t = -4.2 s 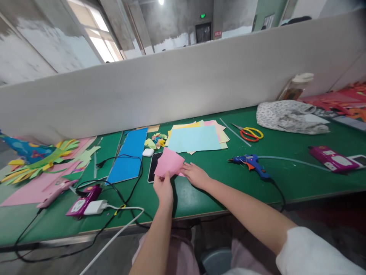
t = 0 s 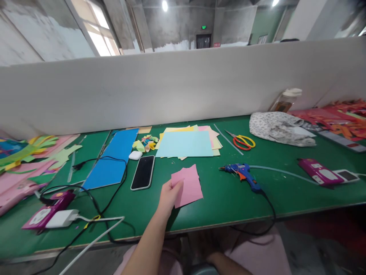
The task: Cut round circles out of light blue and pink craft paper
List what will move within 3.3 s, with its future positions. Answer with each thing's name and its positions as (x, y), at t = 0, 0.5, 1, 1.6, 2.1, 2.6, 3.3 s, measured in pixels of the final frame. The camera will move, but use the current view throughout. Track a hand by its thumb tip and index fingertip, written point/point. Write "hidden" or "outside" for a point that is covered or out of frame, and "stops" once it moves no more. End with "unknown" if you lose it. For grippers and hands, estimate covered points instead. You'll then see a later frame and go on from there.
pink paper square: (187, 186) (189, 185) (187, 177) (200, 169) (195, 171) stops
large light blue paper sheet: (185, 144) (185, 144) (185, 144) (185, 144) (185, 144) (184, 144) (188, 135)
left hand: (184, 180)/(183, 180) (185, 180)/(184, 179) (181, 175)/(181, 171) (195, 179)/(203, 176) (200, 185)/(201, 178) (204, 186)/(201, 173) (200, 181)/(199, 167)

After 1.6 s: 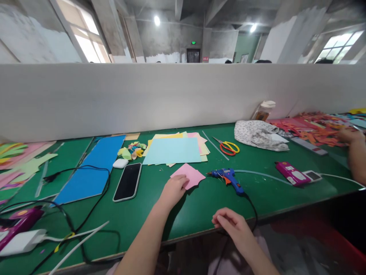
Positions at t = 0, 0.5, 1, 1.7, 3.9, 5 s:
pink paper square: (189, 176) (182, 178) (178, 173) stops
large light blue paper sheet: (173, 150) (173, 150) (172, 151) (175, 141) (153, 217) (155, 222)
left hand: (183, 186)/(191, 182) (188, 191)/(189, 184) (192, 193)/(189, 179) (188, 187)/(187, 174) (176, 232)/(186, 220) (185, 204)/(185, 189)
right hand: (217, 215)/(215, 222) (200, 148)/(201, 147) (193, 145)/(196, 143) (193, 133)/(194, 134) (190, 185)/(189, 188) (188, 182)/(186, 180)

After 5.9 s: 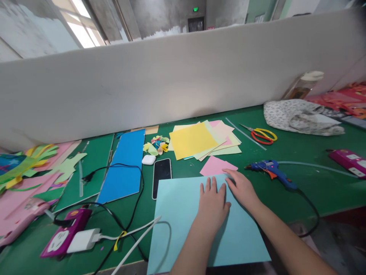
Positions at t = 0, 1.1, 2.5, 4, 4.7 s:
large light blue paper sheet: (204, 222) (204, 222) (200, 217) (202, 218) (201, 205)
right hand: (228, 178)/(222, 171) (227, 177)/(222, 175) (217, 168)/(216, 171) (212, 172)/(213, 174) (214, 161)/(211, 162)

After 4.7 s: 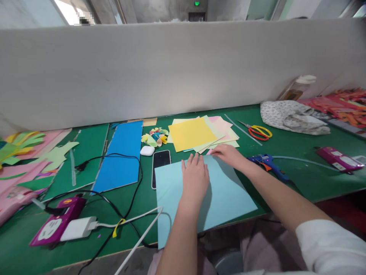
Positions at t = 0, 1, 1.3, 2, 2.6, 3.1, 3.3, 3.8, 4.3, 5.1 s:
large light blue paper sheet: (200, 194) (200, 188) (200, 188) (199, 190) (199, 191) (199, 192) (199, 193) (208, 173) (215, 157) (202, 162)
left hand: (205, 165)/(202, 157) (211, 162)/(207, 153) (206, 161)/(207, 156) (207, 161)/(208, 154) (206, 161)/(207, 154) (208, 160)/(208, 154) (208, 160)/(208, 155) (218, 179)/(215, 194) (191, 158)/(180, 152) (215, 174)/(216, 166)
right hand: (213, 153)/(210, 155) (210, 153)/(211, 155) (211, 151)/(211, 152) (212, 156)/(212, 158) (216, 164)/(217, 168) (220, 173)/(220, 175) (221, 176)/(221, 179) (231, 146)/(228, 148) (239, 149)/(237, 148) (227, 162)/(231, 167)

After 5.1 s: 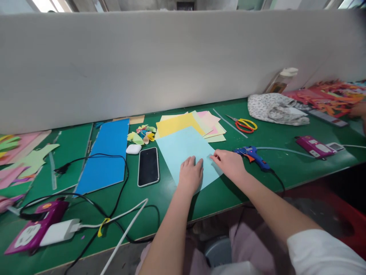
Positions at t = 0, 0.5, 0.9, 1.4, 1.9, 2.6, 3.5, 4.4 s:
left hand: (202, 168)/(203, 160) (199, 166)/(200, 165) (200, 169)/(200, 162) (198, 171)/(199, 165) (199, 172)/(201, 163) (202, 173)/(201, 163) (204, 178)/(200, 164) unknown
right hand: (212, 156)/(216, 160) (200, 161)/(203, 164) (200, 157)/(204, 162) (213, 158)/(205, 156) (206, 159)/(205, 162) (208, 159)/(206, 158) (221, 164)/(215, 158) (223, 166)/(219, 160)

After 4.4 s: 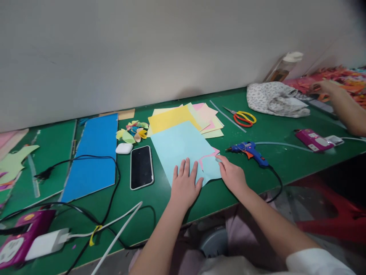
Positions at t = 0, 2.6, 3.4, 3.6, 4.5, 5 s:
small light blue paper piece: (212, 168) (194, 159) (186, 145) (188, 142) (200, 137) (201, 143)
red and yellow scissors: (241, 117) (241, 117) (251, 104) (255, 99) (227, 164) (230, 163)
right hand: (221, 164)/(216, 157) (206, 152)/(196, 133) unknown

